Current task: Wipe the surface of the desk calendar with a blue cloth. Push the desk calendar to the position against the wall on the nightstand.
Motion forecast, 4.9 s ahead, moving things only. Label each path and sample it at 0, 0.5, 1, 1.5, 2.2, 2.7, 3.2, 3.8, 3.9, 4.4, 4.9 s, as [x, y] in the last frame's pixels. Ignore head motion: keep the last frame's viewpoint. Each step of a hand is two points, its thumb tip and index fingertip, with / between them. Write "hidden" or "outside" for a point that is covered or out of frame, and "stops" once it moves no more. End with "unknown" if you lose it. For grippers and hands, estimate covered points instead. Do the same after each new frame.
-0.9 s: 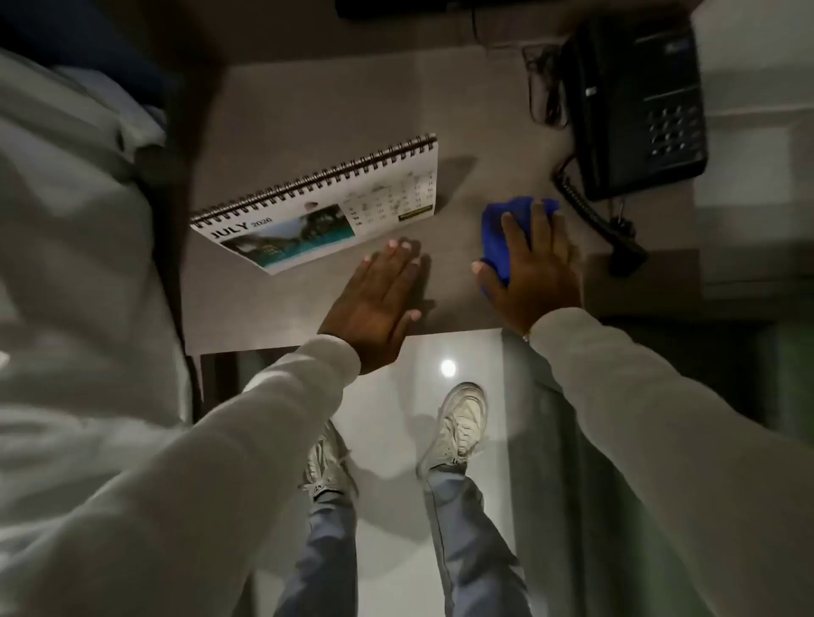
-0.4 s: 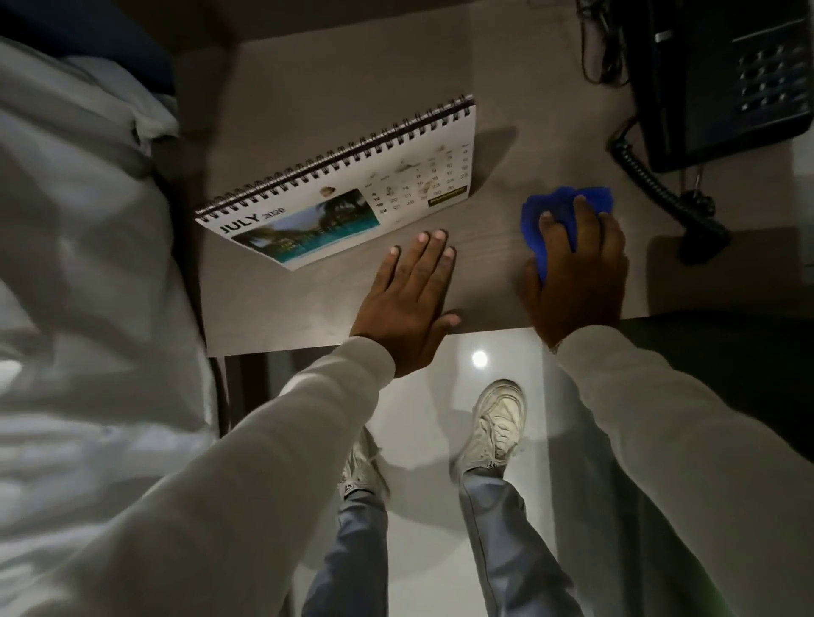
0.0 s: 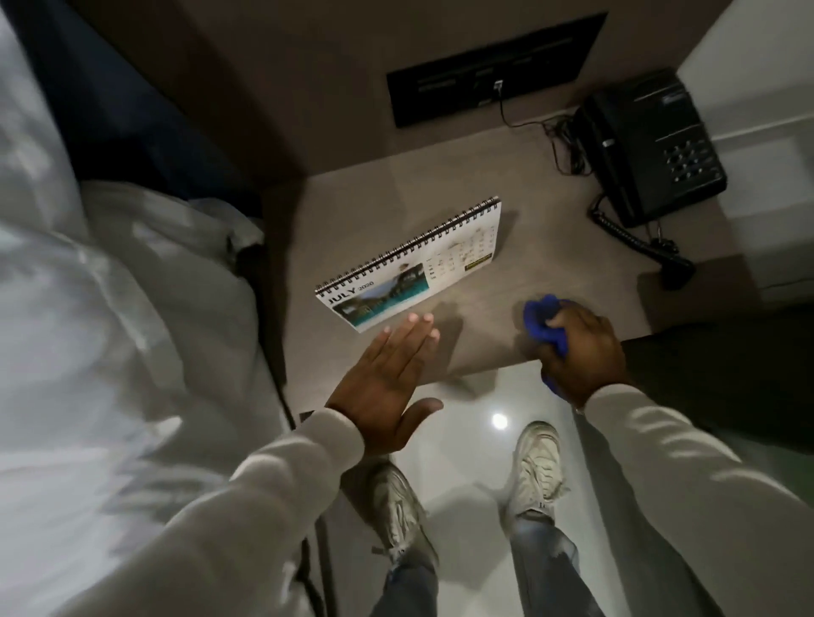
blue cloth: [547, 331] [484, 292] [438, 276] [428, 277] [433, 272] [395, 309] [421, 292] [424, 286] [409, 298] [538, 283] [601, 266]
spiral-bound desk calendar: [415, 270] [415, 270] [419, 267] [421, 263] [423, 265] [427, 261] [423, 262] [424, 257] [425, 259] [428, 253] [413, 267]
left hand: [439, 397]/[433, 332] [395, 309]/[407, 226] [392, 311]/[409, 225] [391, 311]/[410, 226] [393, 308]/[414, 230] [390, 311]/[418, 237] [391, 309]/[418, 235] [394, 313]/[417, 232] [388, 315]/[419, 231] [393, 273]/[366, 210] [339, 304]/[341, 296]
right hand: [544, 350]/[555, 325] [483, 280]/[505, 246] [434, 271]/[464, 245] [420, 277]/[447, 253] [414, 279]/[443, 250] [372, 314]/[400, 286] [428, 288]/[453, 269] [435, 281]/[458, 267] [415, 298]/[428, 281] [533, 285]/[529, 258] [522, 255]/[534, 213]

